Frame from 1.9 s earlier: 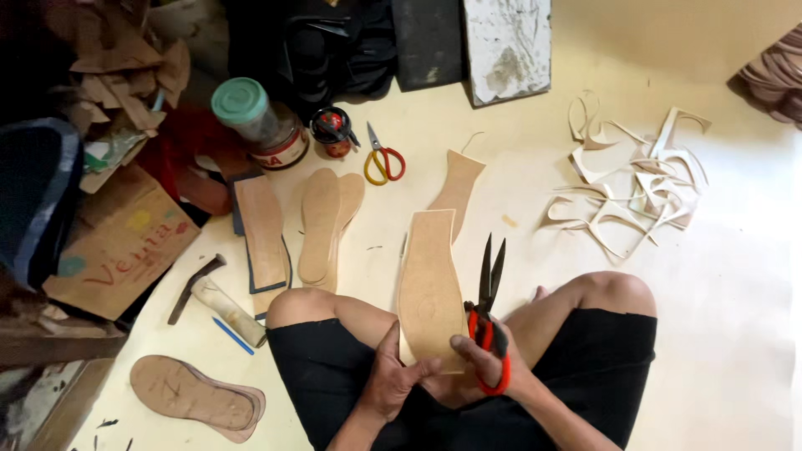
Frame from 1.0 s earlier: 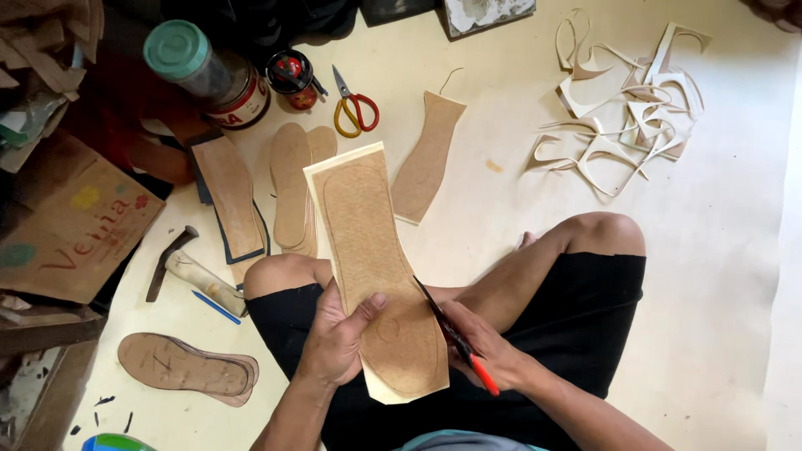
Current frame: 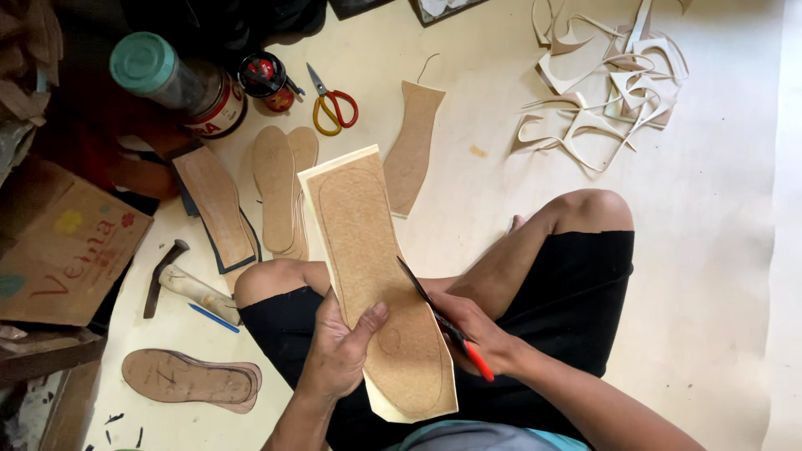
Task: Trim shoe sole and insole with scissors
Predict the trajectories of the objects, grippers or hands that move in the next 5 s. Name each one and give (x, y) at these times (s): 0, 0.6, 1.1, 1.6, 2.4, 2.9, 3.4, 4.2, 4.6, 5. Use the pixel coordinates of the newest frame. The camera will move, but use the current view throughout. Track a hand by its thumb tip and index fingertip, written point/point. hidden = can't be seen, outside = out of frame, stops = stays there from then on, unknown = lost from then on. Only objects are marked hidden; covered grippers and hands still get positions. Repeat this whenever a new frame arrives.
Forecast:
large red-handled scissors: (445, 323) (447, 324) (441, 316) (424, 286) (417, 278) (423, 284) (437, 290) (448, 275) (454, 276) (470, 286)
tan insole piece with traced outline: (378, 283) (383, 293) (383, 299) (400, 315) (425, 335) (424, 336) (430, 341) (412, 324) (401, 331) (394, 342)
left hand: (383, 305)/(376, 271) (390, 310)/(383, 270) (377, 298)/(376, 262) (393, 303)/(381, 264) (389, 287)/(387, 258) (395, 292)/(394, 265) (393, 259)/(398, 242) (403, 245)/(409, 238) (412, 256)/(416, 257) (425, 271)/(432, 271)
right hand: (426, 333)/(411, 314) (461, 352)/(396, 306) (450, 355)/(411, 334) (432, 333)/(394, 306) (417, 313)/(420, 317) (420, 325)/(408, 313) (426, 302)/(417, 298) (448, 293)/(441, 293) (454, 300)/(445, 300) (483, 312)/(467, 309)

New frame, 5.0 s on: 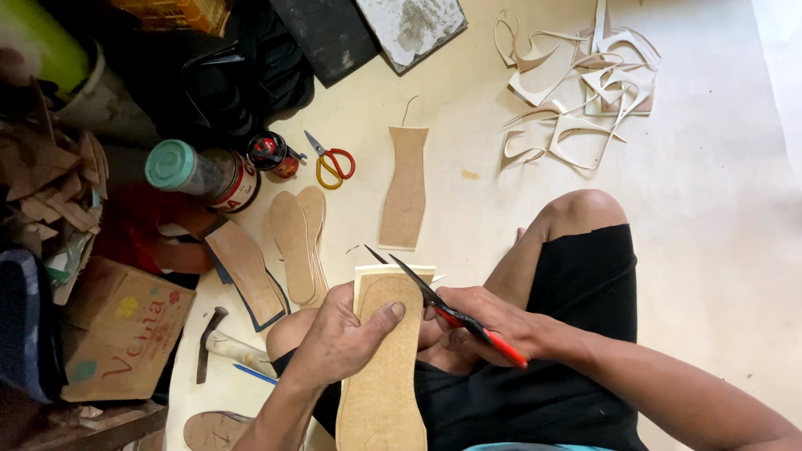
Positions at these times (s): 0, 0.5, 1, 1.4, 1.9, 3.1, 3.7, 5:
large red-handled scissors: (441, 308) (447, 314) (466, 299) (435, 312) (440, 313) (437, 319) (435, 314) (447, 321)
tan insole piece with traced outline: (382, 371) (370, 380) (356, 355) (315, 334) (306, 340) (304, 269) (306, 260) (327, 249)
left hand: (400, 302)/(410, 300) (404, 319)/(411, 318) (366, 303)/(379, 264) (394, 295)/(365, 270) (400, 302)/(376, 279) (382, 289)/(352, 264) (392, 297)/(367, 273) (404, 310)/(380, 280)
right hand: (449, 331)/(447, 330) (453, 340)/(451, 334) (468, 327)/(464, 333) (414, 347)/(430, 337) (436, 334)/(436, 333) (436, 339)/(430, 334) (432, 330)/(424, 328) (458, 340)/(456, 343)

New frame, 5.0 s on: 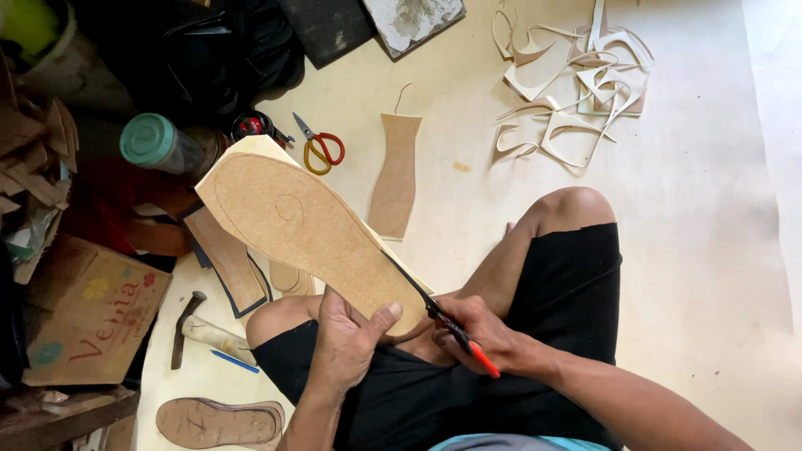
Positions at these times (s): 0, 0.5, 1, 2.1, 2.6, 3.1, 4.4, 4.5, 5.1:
tan insole piece with traced outline: (316, 236) (346, 255) (347, 262) (362, 293) (380, 304) (387, 317) (390, 336) (386, 336) (402, 349)
cream loop-shaped offcut strip: hidden hidden hidden hidden hidden (423, 225) (432, 248) (429, 248) (449, 256)
left hand: (394, 301)/(369, 269) (397, 295)/(374, 259) (402, 308)/(380, 267) (369, 291)/(358, 257) (382, 298)/(373, 262) (381, 299)/(368, 261) (379, 306)/(381, 274) (367, 294)/(369, 265) (385, 299)/(393, 280)
right hand: (447, 333)/(445, 335) (428, 320)/(426, 314) (424, 332)/(428, 331) (419, 337)/(426, 332) (435, 330)/(431, 329) (435, 318)/(444, 325) (436, 324)/(445, 331) (442, 330)/(442, 331) (438, 321)/(446, 322)

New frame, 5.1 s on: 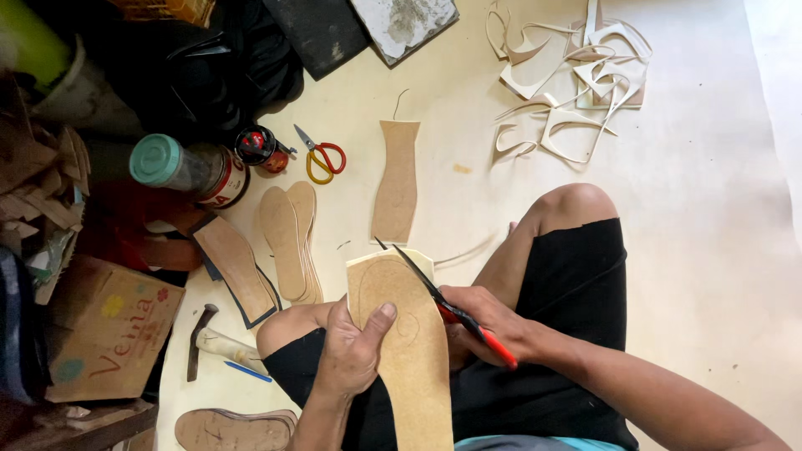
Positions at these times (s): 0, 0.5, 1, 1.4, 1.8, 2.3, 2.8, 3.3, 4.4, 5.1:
large red-handled scissors: (446, 307) (450, 305) (456, 311) (455, 312) (463, 317) (436, 310) (427, 299) (433, 304) (447, 313) (450, 321)
tan insole piece with traced outline: (409, 353) (409, 363) (398, 373) (394, 379) (389, 377) (302, 307) (297, 312) (285, 301) (290, 276) (300, 269)
cream loop-shaped offcut strip: (451, 259) (432, 248) (427, 230) (428, 255) (416, 269) (444, 224) (433, 234) (430, 247) (420, 267) (422, 268)
left hand: (389, 304)/(397, 285) (399, 313)/(409, 296) (400, 327)/(412, 309) (401, 335)/(414, 319) (400, 341)/(413, 323) (399, 294)/(379, 270) (388, 295)/(365, 275) (389, 301)/(366, 276) (391, 314)/(385, 293) (390, 324)/(386, 295)
right hand: (442, 324)/(451, 325) (452, 325)/(458, 326) (453, 337)/(461, 338) (457, 343)/(466, 337) (479, 337)/(470, 344) (427, 332)/(435, 333) (420, 316)/(415, 314) (429, 326)/(431, 332) (445, 334)/(453, 342) (457, 338)/(464, 344)

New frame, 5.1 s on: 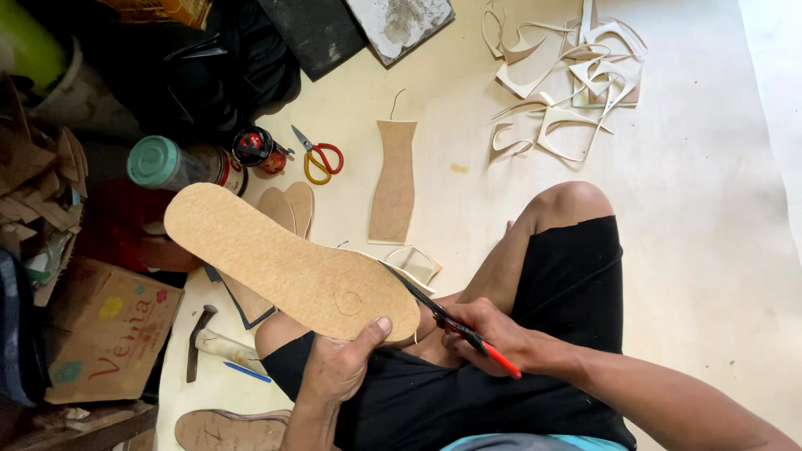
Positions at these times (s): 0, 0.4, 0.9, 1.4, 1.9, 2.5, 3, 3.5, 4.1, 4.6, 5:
large red-handled scissors: (444, 318) (444, 313) (440, 312) (440, 318) (445, 321) (453, 282) (439, 302) (448, 303) (438, 304) (441, 298) (505, 247)
tan insole piece with traced outline: (293, 268) (313, 251) (340, 271) (340, 267) (344, 267) (342, 270) (354, 274) (336, 273) (332, 274) (352, 276) (322, 297)
cream loop-shaped offcut strip: (414, 266) (405, 275) (388, 249) (388, 251) (395, 259) (392, 277) stops
left hand: (384, 322)/(380, 293) (356, 290)/(353, 274) (378, 305)/(363, 271) (377, 311)/(368, 276) (379, 314)/(373, 282) (375, 312)/(369, 282) (384, 313)/(378, 286) (374, 305)/(355, 271) (373, 303)/(355, 273) (381, 306)/(375, 282) (294, 301)/(265, 286)
right hand: (450, 335)/(458, 341) (450, 333)/(444, 331) (429, 322)/(439, 322) (445, 338)/(451, 339) (445, 336)/(445, 342) (445, 306)/(450, 308) (435, 313)/(445, 304) (437, 307)/(446, 306) (437, 322)/(448, 316) (438, 318)/(448, 320) (481, 271)/(480, 278)

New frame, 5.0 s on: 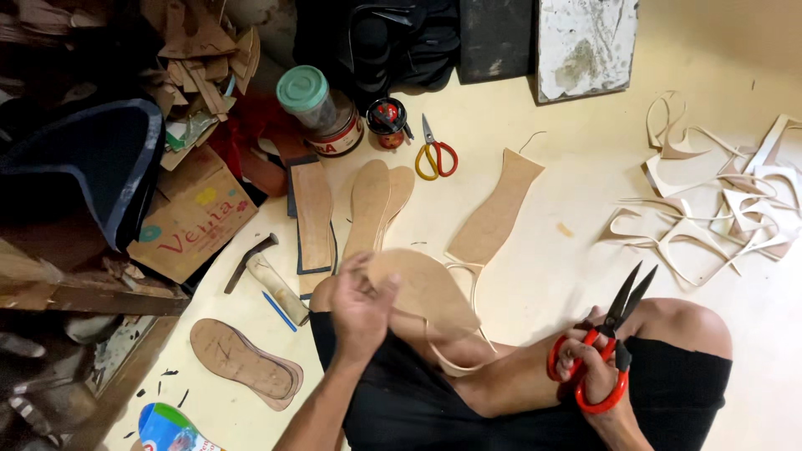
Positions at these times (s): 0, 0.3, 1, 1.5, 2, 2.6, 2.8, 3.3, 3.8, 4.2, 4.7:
large red-handled scissors: (606, 332) (582, 323) (580, 318) (576, 319) (583, 317) (592, 319) (583, 324) (554, 364) (548, 383) stops
tan insole piece with traced outline: (424, 291) (350, 220) (376, 200) (379, 221) stops
tan insole blank with flared end: (497, 209) (497, 209) (497, 209) (497, 209) (497, 209) (505, 224) (509, 263) (471, 358) (503, 388) (501, 381) (500, 382)
cream loop-shaped offcut strip: (461, 319) (461, 319) (461, 319) (498, 221) (667, 179) (633, 182) stops
left hand: (400, 281)/(379, 254) (317, 163)/(304, 152) (397, 237)/(377, 202) (497, 239)/(487, 223) (643, 184)/(631, 151) (512, 263)/(508, 251) (522, 322)/(508, 279) (478, 292)/(484, 272) (516, 331)/(518, 307) (511, 323)/(516, 304) (511, 323)/(514, 315)
right hand: (567, 341)/(564, 347) (555, 334)/(547, 330) (555, 330)/(548, 324) (557, 326)/(542, 325) (571, 319)/(551, 321) (567, 318)/(557, 331) (556, 331)/(547, 324) (535, 385)/(520, 388) (526, 372)/(529, 371) (532, 390)/(527, 378) (541, 407)/(525, 391)

